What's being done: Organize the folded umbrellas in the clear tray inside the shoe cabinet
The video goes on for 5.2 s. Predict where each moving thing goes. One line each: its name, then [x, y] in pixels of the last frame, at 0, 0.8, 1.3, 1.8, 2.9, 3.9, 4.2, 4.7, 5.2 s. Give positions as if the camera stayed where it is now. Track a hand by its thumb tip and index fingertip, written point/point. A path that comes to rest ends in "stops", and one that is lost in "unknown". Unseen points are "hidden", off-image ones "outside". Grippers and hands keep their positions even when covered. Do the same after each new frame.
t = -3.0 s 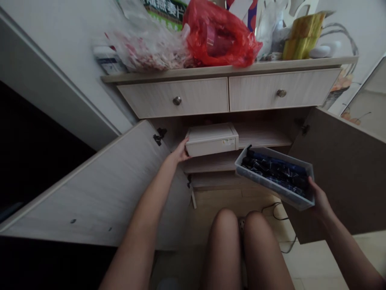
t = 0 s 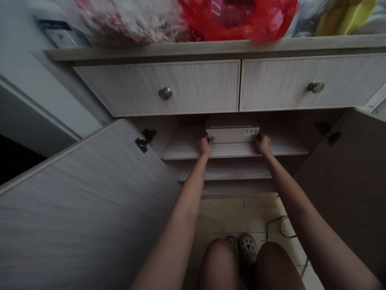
left cabinet door: [93, 217] [93, 217] [114, 215] [133, 212] [191, 166] [187, 172] stops
right cabinet door: [347, 193] [347, 193] [347, 193] [345, 194] [286, 158] [297, 167] stops
left hand: [214, 138]/[213, 140] [200, 160]/[202, 158] unknown
right hand: [254, 135]/[254, 138] [284, 171]/[285, 162] unknown

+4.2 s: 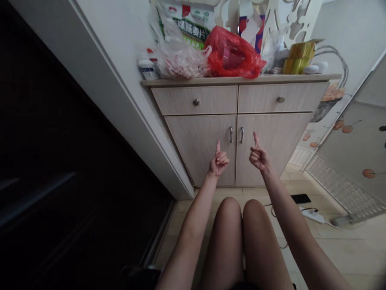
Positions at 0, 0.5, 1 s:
left hand: [221, 152]/[219, 142] [229, 148]/[227, 138] [229, 139]/[227, 137]
right hand: [253, 150]/[252, 135] [251, 148]/[251, 137] [242, 138]/[246, 137]

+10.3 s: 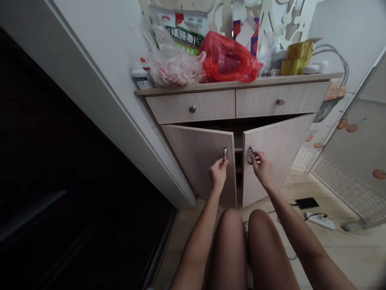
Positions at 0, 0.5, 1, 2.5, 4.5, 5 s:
left cabinet door: [204, 161] [202, 157] [202, 155] [203, 157] [143, 191] [136, 188]
right cabinet door: [274, 157] [271, 152] [272, 151] hidden hidden [339, 176]
left hand: [227, 160]/[226, 159] [231, 148]/[231, 147] [232, 144]/[231, 143] [229, 136]/[229, 146] [114, 215]/[114, 218] [193, 171]/[193, 168]
right hand: [252, 155]/[251, 155] [243, 143]/[242, 142] [241, 139]/[241, 138] unknown

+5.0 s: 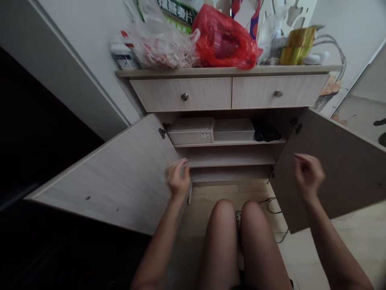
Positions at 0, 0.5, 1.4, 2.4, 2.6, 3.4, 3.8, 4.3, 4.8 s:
clear plastic tray: [233, 130] [234, 131] [240, 195] stops
navy plaid folded umbrella: [258, 130] [258, 130] [258, 130] [255, 129] [256, 132] [237, 182] stops
black checked folded umbrella: [267, 130] [267, 130] [267, 130] [267, 130] [267, 130] [267, 130] [267, 130] [264, 131] [258, 136]
left hand: [185, 164]/[185, 161] [219, 133]/[221, 137] [214, 217]/[218, 216] [208, 203]/[215, 208] [208, 203]/[215, 208] [209, 206]/[216, 203] [210, 206]/[217, 207] [211, 203]/[218, 204] [210, 202]/[214, 196]
right hand: [282, 153]/[280, 150] [249, 129]/[250, 135] [276, 211]/[271, 214] [258, 137]/[260, 133] [261, 136]/[262, 134] [260, 185]/[253, 178] [255, 184]/[253, 181] [263, 140]/[265, 136] [272, 147]/[273, 142]

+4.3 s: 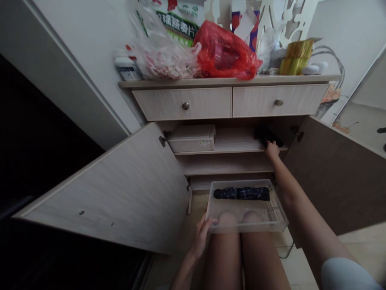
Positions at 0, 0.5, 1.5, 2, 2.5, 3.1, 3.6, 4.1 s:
black checked folded umbrella: [265, 138] [260, 144] [240, 208] [240, 206] stops
dark blue folded umbrella: [276, 138] [276, 138] [276, 138] [270, 136] [273, 138] [249, 216] [245, 219] [244, 217]
left hand: [211, 216]/[219, 216] [210, 215]/[215, 208] [210, 218]/[215, 211] [210, 218]/[217, 222] [209, 215]/[216, 218] [211, 217]/[215, 209] [209, 217]/[212, 206] [202, 166]/[198, 161]
right hand: [265, 147]/[267, 143] [275, 155]/[275, 150] [268, 209]/[264, 208] [270, 145]/[272, 141] [277, 144]/[277, 140] [279, 208]/[273, 205] [269, 203]/[263, 195] [270, 199]/[260, 193]

